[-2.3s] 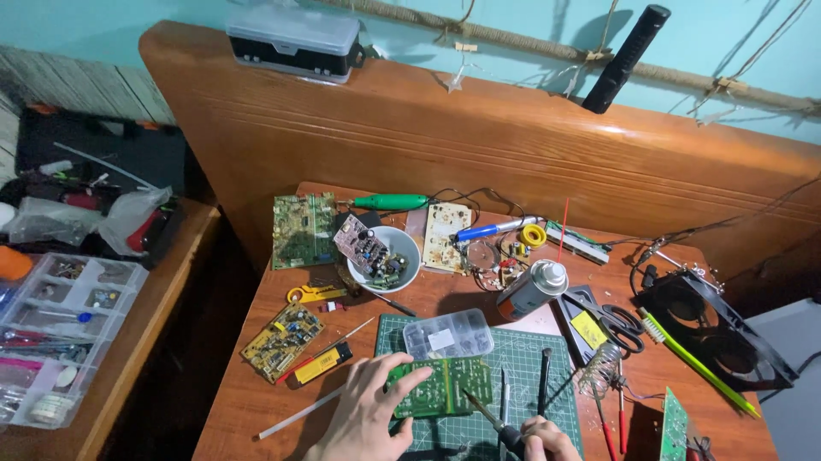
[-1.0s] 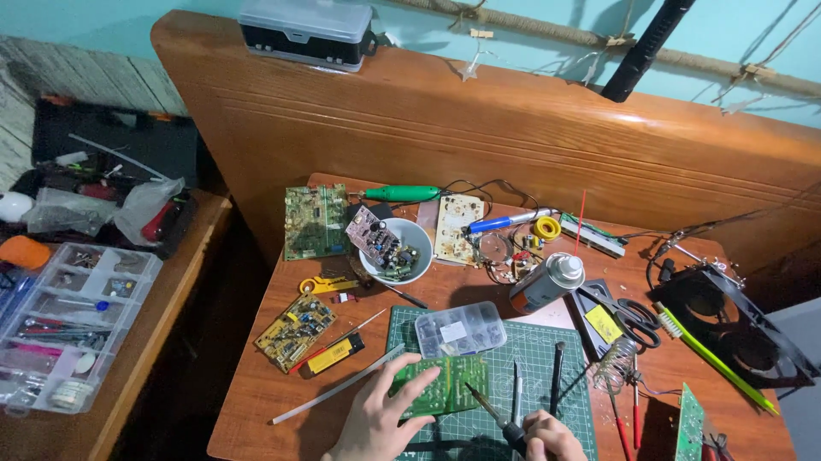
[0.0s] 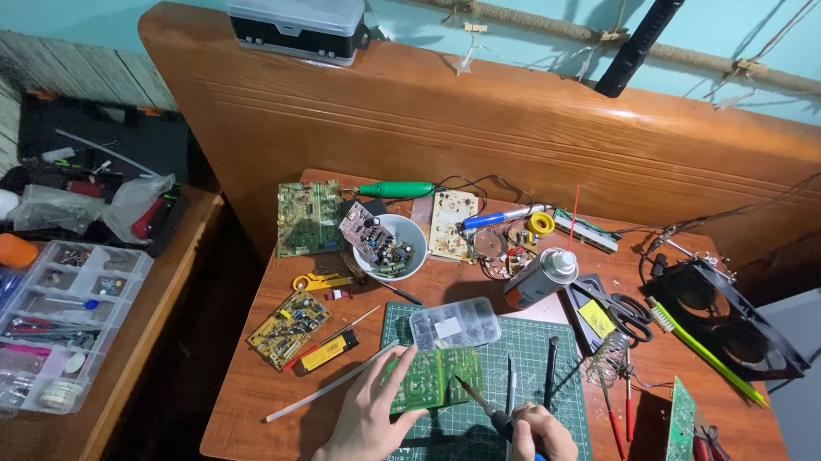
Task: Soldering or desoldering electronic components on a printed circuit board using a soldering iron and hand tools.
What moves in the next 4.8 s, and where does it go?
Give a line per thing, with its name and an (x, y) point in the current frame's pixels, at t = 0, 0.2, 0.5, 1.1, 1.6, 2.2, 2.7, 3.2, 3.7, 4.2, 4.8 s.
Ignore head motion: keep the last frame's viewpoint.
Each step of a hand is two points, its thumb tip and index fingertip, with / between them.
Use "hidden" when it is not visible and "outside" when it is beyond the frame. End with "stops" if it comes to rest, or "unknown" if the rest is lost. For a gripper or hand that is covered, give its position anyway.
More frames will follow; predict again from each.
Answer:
soldering iron with black and blue handle: (500, 420) (498, 420) (495, 419) (497, 421) (532, 437) (522, 444) (521, 440) (493, 419) (489, 419) (493, 422) (494, 426)
left hand: (426, 413)/(411, 346) (426, 414)/(406, 342) (426, 414)/(410, 345) (424, 413)/(411, 345) (423, 409)/(420, 356) (421, 405)/(418, 353) (421, 404)/(419, 353) (423, 407)/(422, 357) (422, 410)/(423, 358) (423, 413)/(426, 364) (421, 414)/(431, 370)
right hand: (522, 419)/(513, 431) (517, 419)/(511, 433) (510, 416)/(505, 429) (517, 420)/(509, 432) (561, 437)/(552, 440) (548, 435)/(542, 454) (545, 433)/(536, 450) (516, 418)/(504, 427) (509, 419)/(502, 429) (519, 423)/(508, 427) (522, 425)/(510, 432)

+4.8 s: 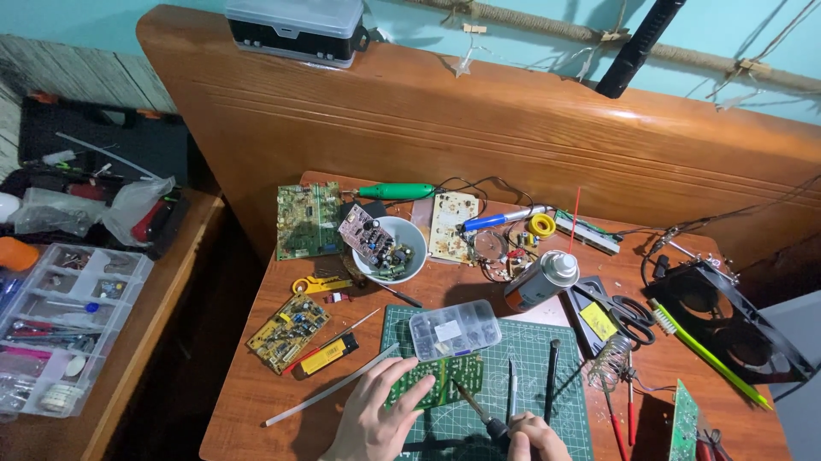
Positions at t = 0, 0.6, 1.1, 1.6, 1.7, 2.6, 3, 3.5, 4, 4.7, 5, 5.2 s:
left hand: (421, 418)/(432, 373) (424, 413)/(425, 366) (426, 414)/(423, 362) (425, 413)/(424, 363) (426, 414)/(423, 361) (426, 414)/(422, 357) (428, 416)/(420, 356) (426, 416)/(424, 360) (425, 417)/(426, 365) (425, 416)/(426, 363) (423, 414)/(423, 359) (424, 413)/(419, 356)

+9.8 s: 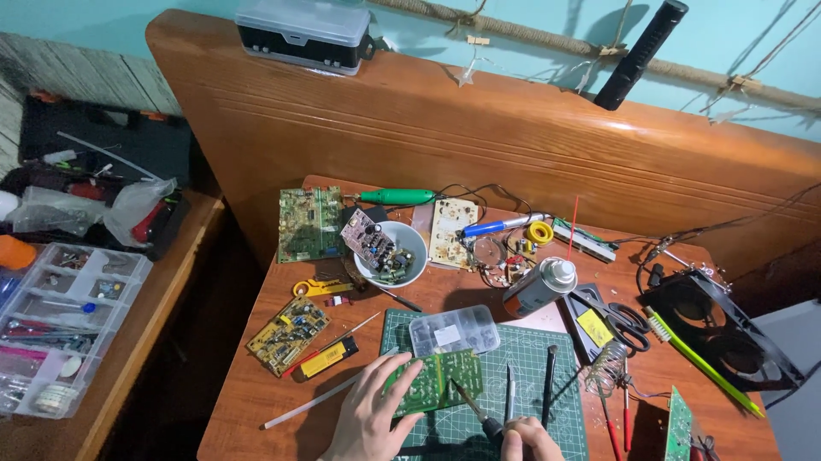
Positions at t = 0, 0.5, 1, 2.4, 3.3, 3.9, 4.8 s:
right hand: (512, 428)/(503, 432) (517, 429)/(507, 430) (513, 428)/(504, 435) (517, 430)/(508, 432) (511, 424)/(503, 429) (513, 422)/(505, 430) (529, 435)/(518, 436)

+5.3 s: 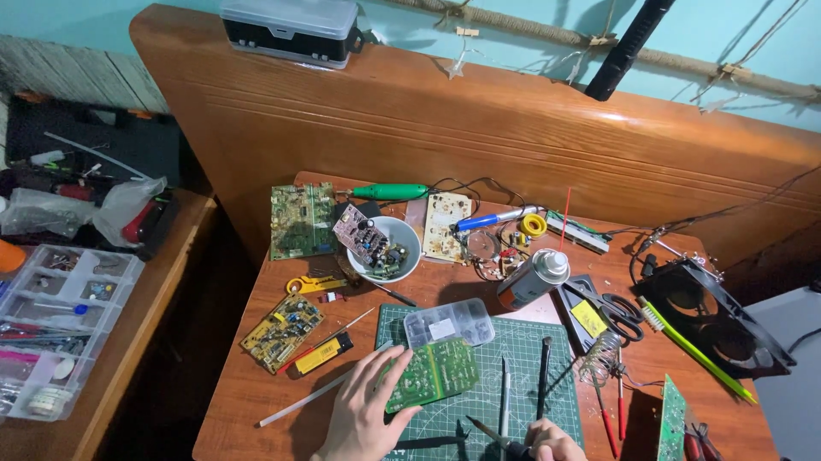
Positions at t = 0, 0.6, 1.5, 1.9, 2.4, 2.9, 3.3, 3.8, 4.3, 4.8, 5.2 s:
soldering iron with black and blue handle: (516, 449) (515, 445) (491, 420) (488, 420) (487, 420) (491, 424) (490, 423) (497, 420) (489, 421) stops
right hand: (540, 441)/(535, 456) (549, 441)/(537, 454) (514, 421)/(502, 427) (509, 420)/(499, 427) (507, 421)/(498, 428) (516, 424)/(507, 428) (515, 422)/(504, 428) (514, 421)/(509, 422) (503, 423)/(497, 427) stops

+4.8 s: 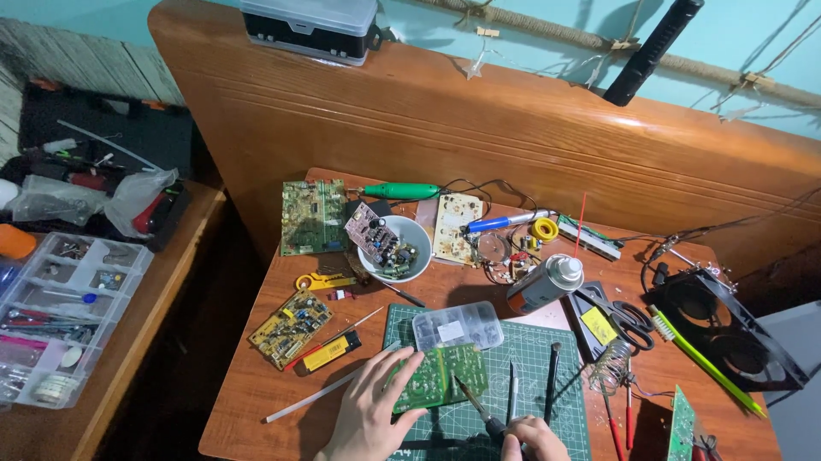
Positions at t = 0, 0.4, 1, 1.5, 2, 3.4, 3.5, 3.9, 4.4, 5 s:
left hand: (425, 412)/(418, 352) (427, 411)/(419, 355) (426, 415)/(428, 370) (426, 414)/(427, 367) (424, 412)/(424, 363) (426, 412)/(422, 362) (426, 411)/(422, 361) (426, 412)/(420, 358) (427, 416)/(415, 353) (428, 414)/(414, 351)

